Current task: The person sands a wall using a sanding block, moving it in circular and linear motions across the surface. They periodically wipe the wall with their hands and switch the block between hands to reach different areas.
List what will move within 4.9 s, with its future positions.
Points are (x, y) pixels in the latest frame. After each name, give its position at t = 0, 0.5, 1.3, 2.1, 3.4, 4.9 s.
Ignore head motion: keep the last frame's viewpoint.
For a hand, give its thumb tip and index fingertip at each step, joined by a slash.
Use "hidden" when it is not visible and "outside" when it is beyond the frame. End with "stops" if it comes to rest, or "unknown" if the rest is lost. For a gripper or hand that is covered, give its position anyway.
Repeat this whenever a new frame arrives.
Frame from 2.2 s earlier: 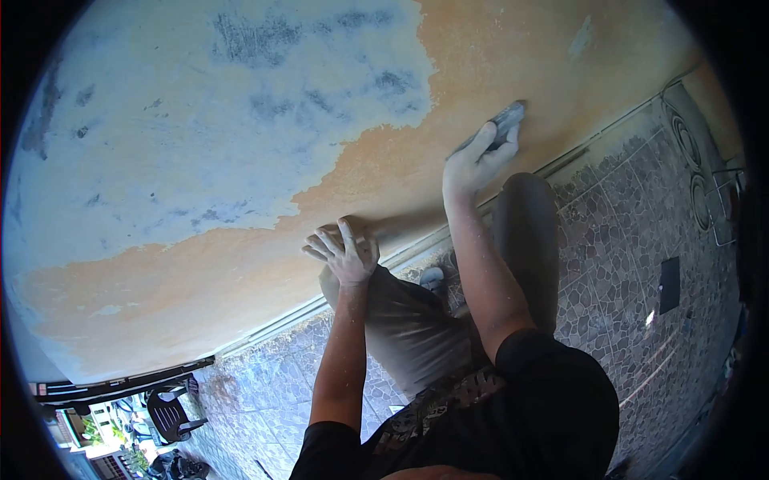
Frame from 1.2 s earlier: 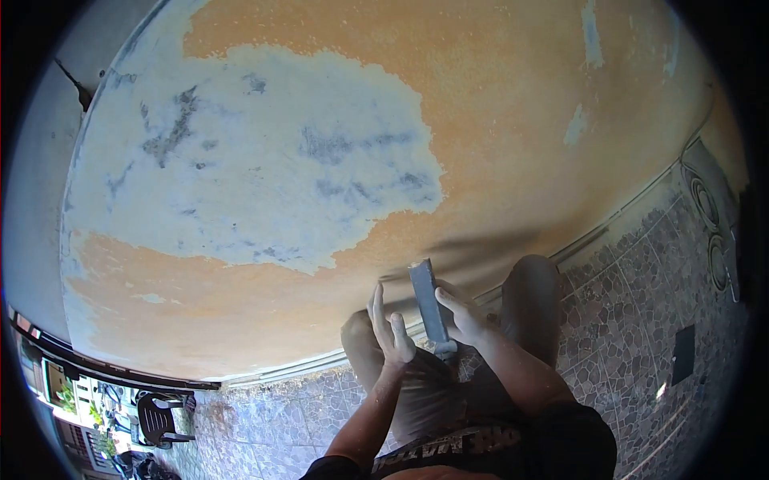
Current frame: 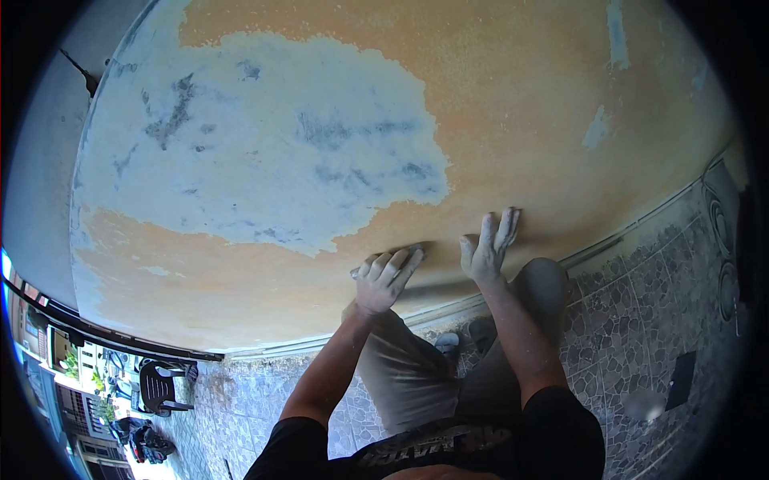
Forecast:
grey sanding block: (389, 260) (375, 254) (293, 202) (391, 240) (293, 193) (288, 192)
left hand: (398, 259)/(411, 250) (397, 253)/(405, 242) (326, 197)/(288, 183) (410, 235)/(415, 226) (324, 190)/(288, 182) (328, 187)/(287, 179)
right hand: (463, 237)/(489, 212) (460, 241)/(487, 215) (439, 205)/(468, 163) (453, 192)/(477, 150) (446, 205)/(457, 170) (448, 205)/(462, 172)

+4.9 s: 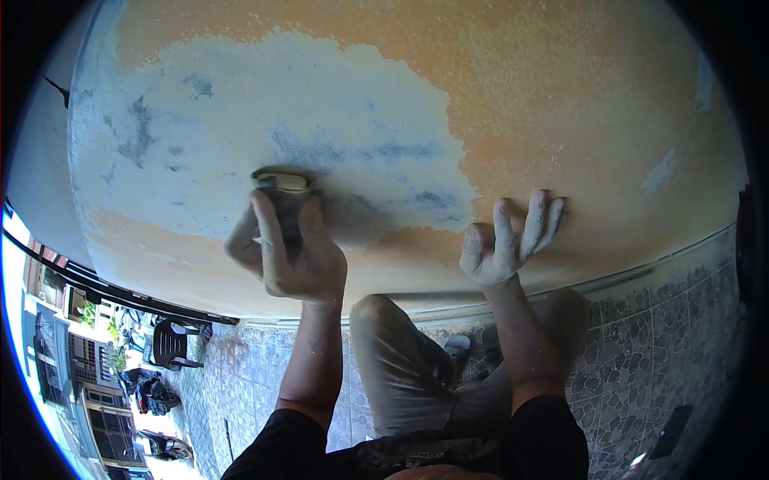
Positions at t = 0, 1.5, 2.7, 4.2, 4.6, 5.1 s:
grey sanding block: (284, 208) (362, 287) (455, 297) (461, 256) (427, 243) (412, 236)
left hand: (332, 201)/(282, 194) (326, 280)/(318, 231) (362, 324)/(340, 292) (406, 265)/(376, 248) (407, 266)/(378, 250) unknown
right hand: (474, 232)/(496, 198) (383, 285)/(382, 264) (470, 303)/(464, 280) (451, 251)/(481, 225) (425, 243)/(442, 219) (406, 240)/(419, 215)

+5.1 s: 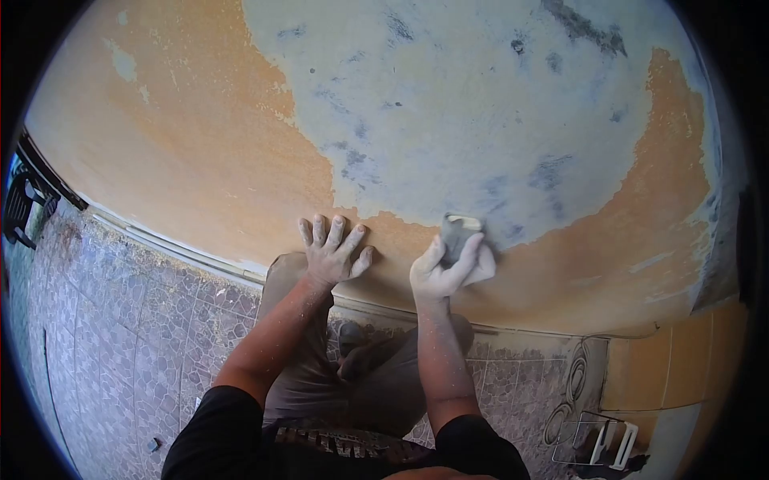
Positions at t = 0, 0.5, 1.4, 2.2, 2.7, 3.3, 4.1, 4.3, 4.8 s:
grey sanding block: (459, 239) (448, 239) (565, 225) (404, 264) (397, 257) (395, 254) (478, 152) (365, 249) (384, 247)
right hand: (443, 236)/(486, 230) (435, 239)/(478, 235) (540, 222)/(580, 228) (393, 258)/(419, 251) (389, 250)/(420, 245) (387, 252)/(415, 246) (433, 164)/(501, 150) (359, 244)/(378, 236) (375, 241)/(405, 237)

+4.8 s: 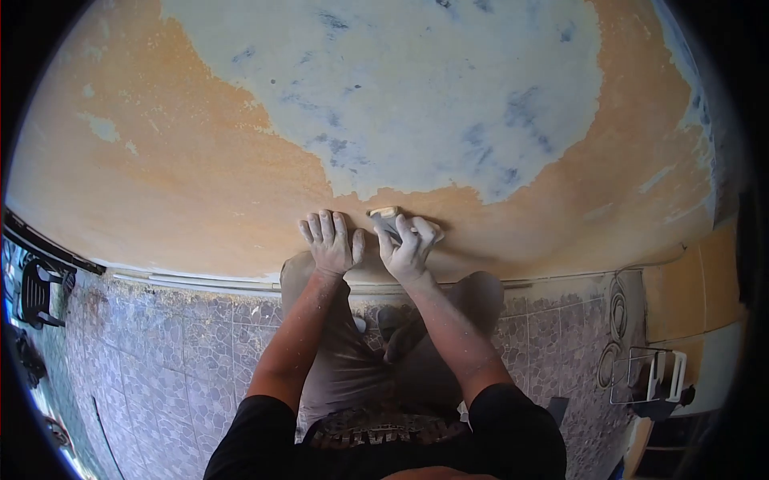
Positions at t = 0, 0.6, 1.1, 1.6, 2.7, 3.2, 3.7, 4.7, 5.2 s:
grey sanding block: (392, 223) (400, 241) (418, 232) (461, 219) (453, 213) (471, 230) (472, 242) (483, 219) (438, 213)
left hand: (360, 232)/(337, 210) (355, 230)/(325, 212) stops
right hand: (383, 220)/(408, 209) (388, 240)/(408, 229) (404, 229)/(434, 222) (443, 216)/(484, 214) (449, 217)/(486, 212) (469, 230)/(496, 235) (478, 236)/(497, 244) (477, 215)/(511, 219) (430, 214)/(467, 209)

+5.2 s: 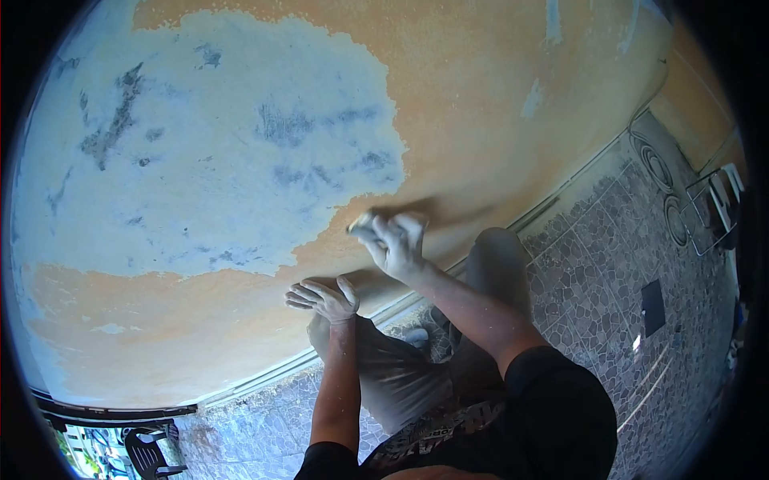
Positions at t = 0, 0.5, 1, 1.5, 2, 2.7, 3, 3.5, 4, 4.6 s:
grey sanding block: (371, 226) (369, 222) (382, 217) (381, 213) (398, 184) (439, 210) (444, 196) (417, 212) (402, 251) (430, 217)
right hand: (371, 228)/(389, 206) (374, 230)/(385, 207) (382, 220)/(407, 197) (378, 223)/(401, 197) (390, 199)/(417, 172) (416, 217)/(443, 198) (432, 198)/(456, 186) (422, 217)/(446, 199) (407, 243)/(425, 230) (418, 222)/(442, 207)

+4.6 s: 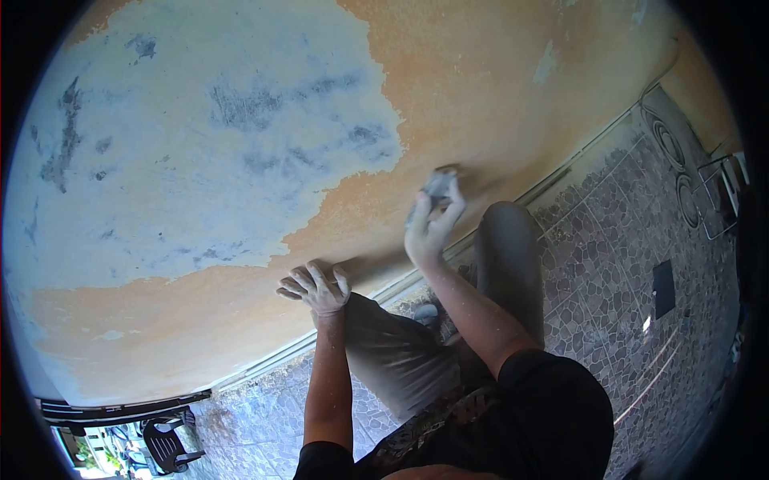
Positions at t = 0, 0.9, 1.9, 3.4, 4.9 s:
grey sanding block: (435, 192) (446, 199) (470, 194) (426, 212) (451, 201)
left hand: (336, 267)/(306, 262) (335, 266)/(304, 262) (359, 233)/(292, 228) (352, 256)/(282, 240) (351, 260)/(283, 249)
right hand: (422, 198)/(447, 181) (434, 199)/(457, 191) (450, 197)/(469, 192) (420, 214)/(443, 197) (440, 203)/(463, 191)

